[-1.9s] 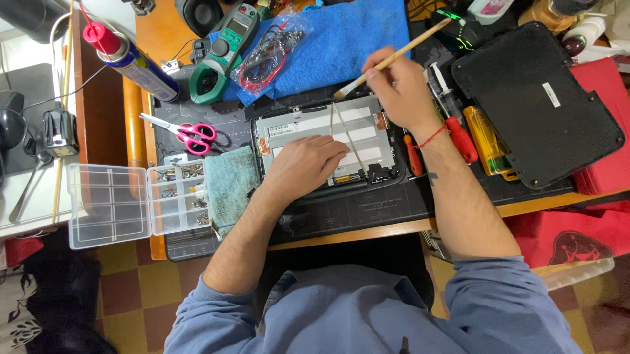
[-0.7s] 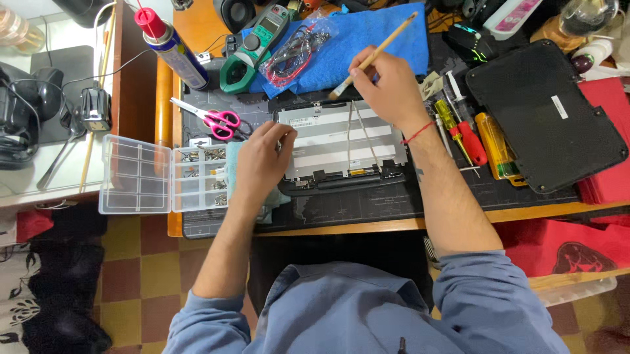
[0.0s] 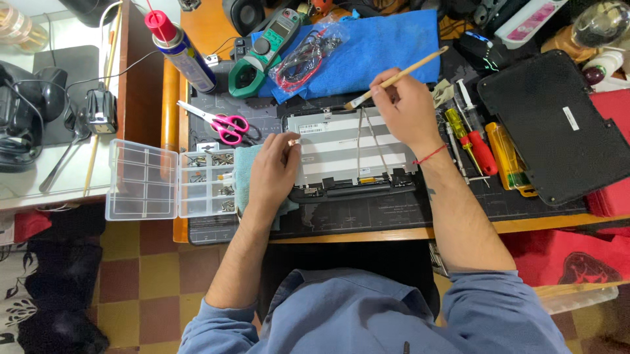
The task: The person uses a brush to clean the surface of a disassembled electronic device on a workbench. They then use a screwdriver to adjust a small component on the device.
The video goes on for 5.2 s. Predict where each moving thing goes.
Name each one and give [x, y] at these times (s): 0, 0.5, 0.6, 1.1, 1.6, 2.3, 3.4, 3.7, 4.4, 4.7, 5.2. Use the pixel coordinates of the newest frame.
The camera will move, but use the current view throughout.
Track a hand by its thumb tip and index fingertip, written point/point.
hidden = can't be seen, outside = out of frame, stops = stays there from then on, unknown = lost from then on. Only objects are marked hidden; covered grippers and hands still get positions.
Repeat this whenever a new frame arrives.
wooden-handled paintbrush: [397, 78] [394, 80] [393, 81] [398, 79] [402, 75] [402, 77] [369, 101] [362, 106] [356, 108] stops
right hand: [375, 88]/[372, 88] [375, 88]/[371, 87] [372, 93]/[368, 91] [377, 84]/[373, 84] [380, 83]/[376, 82] [380, 82]/[377, 85] [352, 105]/[348, 98] [347, 111]/[343, 103] [344, 110]/[338, 104] stops

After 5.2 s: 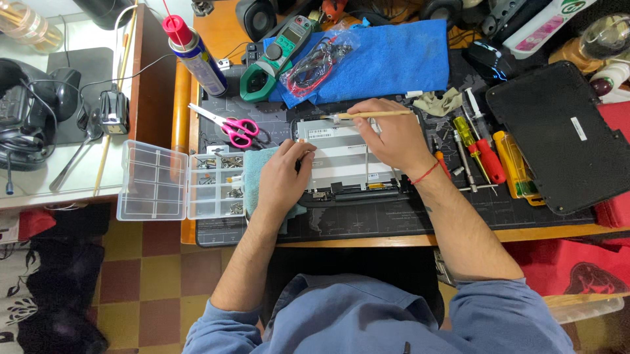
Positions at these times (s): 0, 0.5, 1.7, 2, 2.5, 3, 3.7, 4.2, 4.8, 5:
wooden-handled paintbrush: [366, 115] [367, 114] [379, 106] [380, 106] [385, 104] [391, 101] [387, 103] [393, 100] stops
right hand: [356, 118]/[350, 113] [357, 118]/[351, 111] [369, 111]/[364, 109] [370, 111]/[365, 109] [376, 108]/[370, 106] [380, 106]/[375, 106] [378, 106]/[371, 105] [381, 104]/[377, 103] stops

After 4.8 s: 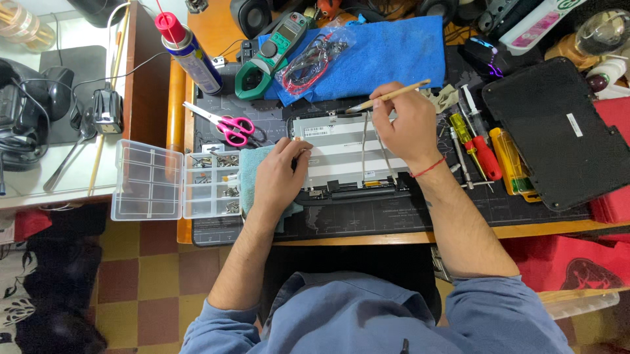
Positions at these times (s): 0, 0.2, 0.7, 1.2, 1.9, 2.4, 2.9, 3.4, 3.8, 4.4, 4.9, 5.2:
wooden-handled paintbrush: [388, 96] [392, 96] [385, 99] [386, 108] [420, 170] [400, 165] [384, 168] [378, 169] [376, 167] [387, 156] [412, 140] [477, 129]
left hand: [306, 152]/[311, 149] [306, 152]/[310, 149] [306, 152]/[311, 149] [312, 149]/[316, 150] [347, 162]/[359, 155] [376, 180]/[402, 169] [385, 175]/[390, 184] [389, 178]/[392, 184] [384, 174]/[388, 173] [384, 175]/[390, 156] [391, 181]/[406, 163] [390, 181]/[405, 169]
right hand: [377, 101]/[372, 101] [380, 99]/[374, 97] [372, 101]/[366, 102] [371, 107]/[362, 100] [438, 188]/[403, 168] [414, 196]/[393, 192] [393, 192]/[390, 182] [386, 189]/[389, 172] [384, 186]/[388, 180] [392, 178]/[391, 175] [413, 165]/[416, 162] [467, 152]/[469, 151]

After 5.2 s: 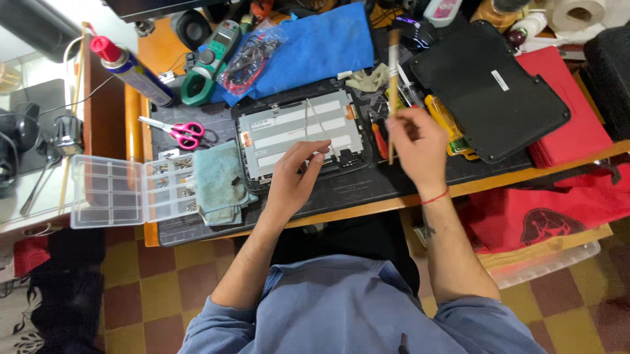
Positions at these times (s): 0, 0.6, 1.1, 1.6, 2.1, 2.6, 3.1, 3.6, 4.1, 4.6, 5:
wooden-handled paintbrush: [393, 95] [435, 106] [380, 135] [373, 142] [362, 132] [269, 143] [221, 168] [221, 152] [243, 102] [248, 104] [241, 109]
left hand: [318, 154]/[329, 141] [351, 157]/[362, 149] [354, 160]/[366, 155] [350, 161]/[362, 156] [339, 161]/[350, 155] [238, 173]/[242, 163] [193, 192]/[192, 183] [195, 195]/[194, 184] [210, 168]/[207, 152] [226, 164]/[216, 146] [225, 166]/[217, 148]
right hand: [389, 118]/[390, 117] [434, 123]/[438, 121] [384, 147]/[387, 143] [375, 151]/[378, 148] [365, 147]/[366, 140] [276, 161]/[271, 151] [214, 178]/[211, 154] [212, 160]/[211, 151] [251, 96]/[248, 95] [251, 96]/[251, 97] [246, 98]/[247, 100]

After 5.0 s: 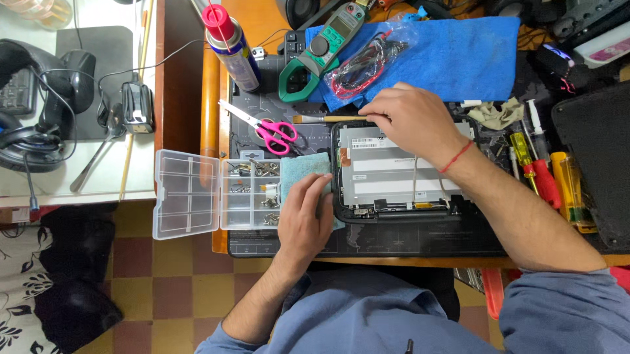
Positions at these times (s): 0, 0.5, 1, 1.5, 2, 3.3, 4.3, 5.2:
small orange screwdriver: [492, 181] [492, 181] [492, 181] [492, 181] [492, 181] [492, 181] [494, 182] [404, 141]
left hand: [330, 195]/[329, 174] [326, 201]/[335, 190] [375, 209]/[385, 204] [397, 217]/[408, 213] [399, 219]/[408, 217] [432, 224]/[446, 219] [460, 220]/[474, 220] [338, 196]/[347, 192]
right hand: [367, 115]/[364, 116] [408, 181]/[397, 180] [444, 203]/[442, 202] [449, 206]/[447, 206] [450, 206]/[449, 208] [489, 216]/[486, 215] [501, 191]/[513, 194] [408, 151]/[411, 131]

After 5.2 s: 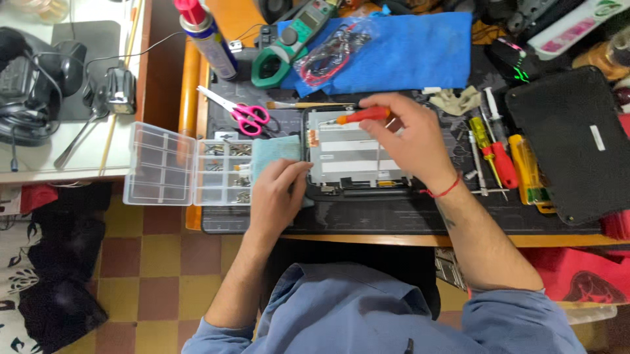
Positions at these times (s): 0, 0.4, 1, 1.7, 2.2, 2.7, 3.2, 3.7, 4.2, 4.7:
small orange screwdriver: [360, 116] [325, 93] [320, 91] [322, 91] [326, 94] [324, 92] [325, 91] [362, 131] stops
left hand: [302, 169]/[310, 166] [302, 173]/[308, 168] [304, 175]/[308, 168] [303, 174]/[308, 169] [304, 176]/[309, 170] [304, 175]/[309, 170] [304, 175]/[309, 169] [292, 172]/[302, 164] [297, 107]/[305, 104] [309, 97]/[312, 99]
right hand: [360, 121]/[361, 102] [325, 97]/[324, 82] [321, 95]/[320, 82] [325, 95]/[322, 81] [327, 97]/[326, 83] [326, 97]/[324, 81] [326, 95]/[324, 80] [370, 140]/[372, 126] [375, 145]/[368, 131] [372, 143]/[366, 130]

